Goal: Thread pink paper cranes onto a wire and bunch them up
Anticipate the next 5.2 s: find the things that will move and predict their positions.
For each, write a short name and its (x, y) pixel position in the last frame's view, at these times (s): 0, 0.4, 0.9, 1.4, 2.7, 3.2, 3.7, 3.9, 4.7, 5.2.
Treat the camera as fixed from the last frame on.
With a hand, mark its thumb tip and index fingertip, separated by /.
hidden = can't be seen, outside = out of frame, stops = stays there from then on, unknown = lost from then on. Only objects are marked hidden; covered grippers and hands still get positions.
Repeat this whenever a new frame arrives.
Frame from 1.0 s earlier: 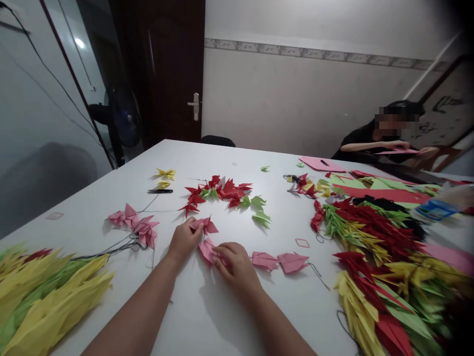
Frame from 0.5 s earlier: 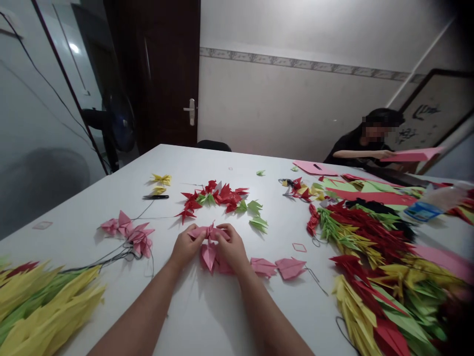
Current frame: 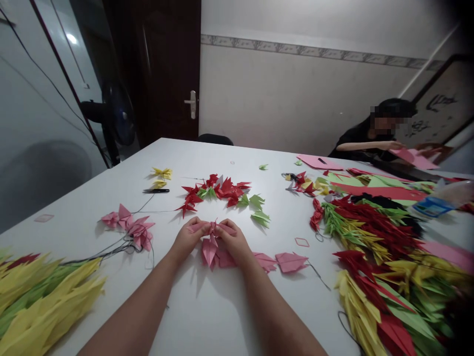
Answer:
string of pink paper cranes: (224, 252) (223, 251) (223, 253) (221, 253) (221, 252) (215, 243) (215, 237) (215, 236) (220, 244) (222, 254)
left hand: (211, 225)/(204, 231) (208, 223)/(200, 230) (211, 226)/(198, 231) (209, 223)/(200, 231) (206, 219)/(203, 220) (198, 218)/(195, 217) (199, 220)/(195, 214) (207, 225)/(197, 208) (206, 231)/(211, 229) (205, 227)/(203, 232)
right hand: (215, 226)/(219, 231) (217, 225)/(221, 230) (218, 225)/(222, 231) (215, 226)/(214, 231) (223, 221)/(224, 219) (217, 252)/(209, 243) (225, 235)/(215, 236) (222, 236)/(214, 235) (232, 248)/(226, 245) (220, 246)/(227, 256)

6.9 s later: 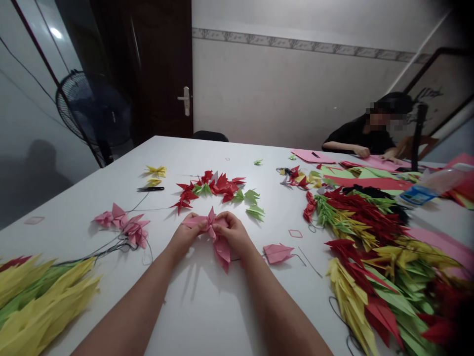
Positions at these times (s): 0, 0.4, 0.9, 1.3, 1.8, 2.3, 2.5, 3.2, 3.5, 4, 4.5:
left hand: (207, 220)/(203, 222) (206, 220)/(201, 222) (207, 220)/(209, 223) (207, 222)/(200, 230) (204, 220)/(199, 228) (185, 212)/(200, 221) (191, 212)/(202, 214) (201, 221)/(204, 214) (193, 222)/(200, 212) (193, 218)/(196, 209) (192, 217)/(192, 206)
right hand: (212, 225)/(216, 221) (213, 223)/(218, 222) (214, 221)/(217, 222) (217, 219)/(216, 225) (212, 225)/(216, 229) (215, 221)/(217, 227) (217, 221)/(216, 224) (218, 221)/(221, 225) (213, 225)/(214, 226) (214, 227)/(215, 233) (229, 221)/(228, 221)

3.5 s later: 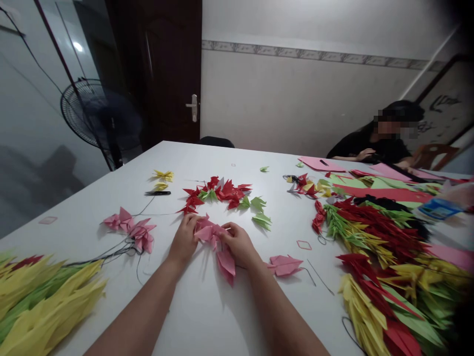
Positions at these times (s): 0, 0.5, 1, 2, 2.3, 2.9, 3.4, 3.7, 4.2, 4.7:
string of pink paper cranes: (218, 244) (220, 245) (222, 247) (229, 246) (229, 246) (228, 243) (231, 238) (234, 243) stops
left hand: (198, 227)/(206, 217) (199, 224)/(201, 215) (198, 222)/(199, 212) (210, 234)/(215, 227) (234, 273)/(234, 251) (221, 246)/(218, 252) (223, 243)/(220, 251) (228, 245)/(231, 245) (231, 244)/(224, 246) (231, 243)/(224, 245)
right hand: (219, 231)/(220, 232) (219, 233)/(220, 240) (235, 228)/(234, 229) (238, 264)/(235, 254) (237, 256)/(239, 261) (244, 258)/(243, 264) (237, 257)/(243, 269) (240, 253)/(238, 252) (240, 251)/(240, 244) (237, 247)/(237, 249)

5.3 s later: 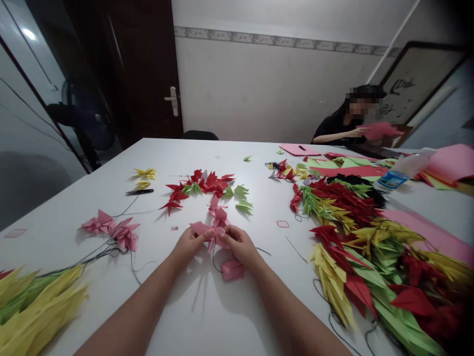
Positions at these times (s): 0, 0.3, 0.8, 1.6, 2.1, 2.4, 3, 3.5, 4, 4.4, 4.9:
string of pink paper cranes: (216, 231) (216, 231) (216, 230) (216, 230) (217, 231) (222, 233) (223, 237) (224, 235) (225, 240) stops
left hand: (214, 229)/(214, 235) (214, 232)/(215, 230) (215, 230)/(211, 232) (213, 228)/(209, 230) (215, 236)/(213, 228) (215, 234)/(212, 227) (216, 241)/(219, 232) (213, 241)/(213, 227) (253, 293)/(253, 270) (240, 268)/(245, 265) (231, 257)/(233, 257)
right hand: (220, 233)/(222, 238) (219, 236)/(221, 241) (218, 232)/(220, 240) (215, 239)/(221, 245) (218, 236)/(218, 240) (231, 221)/(233, 228) (248, 282)/(252, 288) (246, 272)/(251, 278) (247, 267)/(252, 270) (250, 264)/(248, 260) (250, 268)/(247, 258)

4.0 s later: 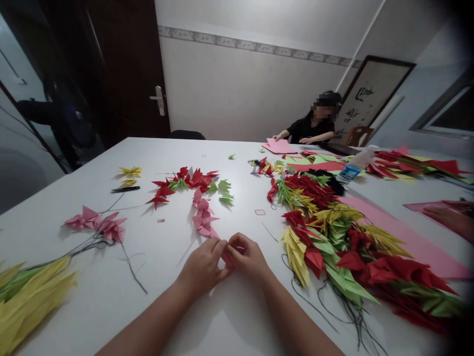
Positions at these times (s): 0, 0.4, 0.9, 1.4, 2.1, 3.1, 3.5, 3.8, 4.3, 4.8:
string of pink paper cranes: (206, 225) (207, 226) (207, 227) (206, 226) (213, 232) stops
left hand: (230, 268)/(230, 248) (218, 247)/(224, 246) (211, 239)/(213, 239) (211, 240)/(213, 239) (210, 235)/(207, 235) (220, 237)/(218, 245) (217, 235)/(213, 244) (218, 235)/(214, 244) (218, 237)/(213, 244) (221, 238)/(215, 243)
right hand: (224, 245)/(229, 249) (226, 242)/(225, 241) (227, 247)/(226, 240) (237, 254)/(232, 254) (231, 253)/(234, 264) (225, 241)/(225, 244) (224, 241)/(226, 243) (223, 240)/(225, 245) (224, 237)/(227, 245) (227, 234)/(229, 243)

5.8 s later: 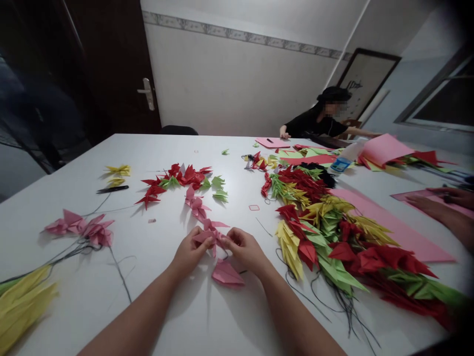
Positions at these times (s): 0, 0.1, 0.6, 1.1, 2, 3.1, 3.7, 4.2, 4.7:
string of pink paper cranes: (210, 230) (211, 232) (213, 230) (215, 232) (218, 232) (220, 233) stops
right hand: (222, 238)/(229, 243) (229, 241)/(234, 245) (229, 273)/(233, 271) (232, 262)/(240, 261) (225, 248)/(235, 245) (224, 245)/(230, 249) (222, 249)/(229, 249) (247, 257)/(240, 249) (256, 254)/(253, 261)

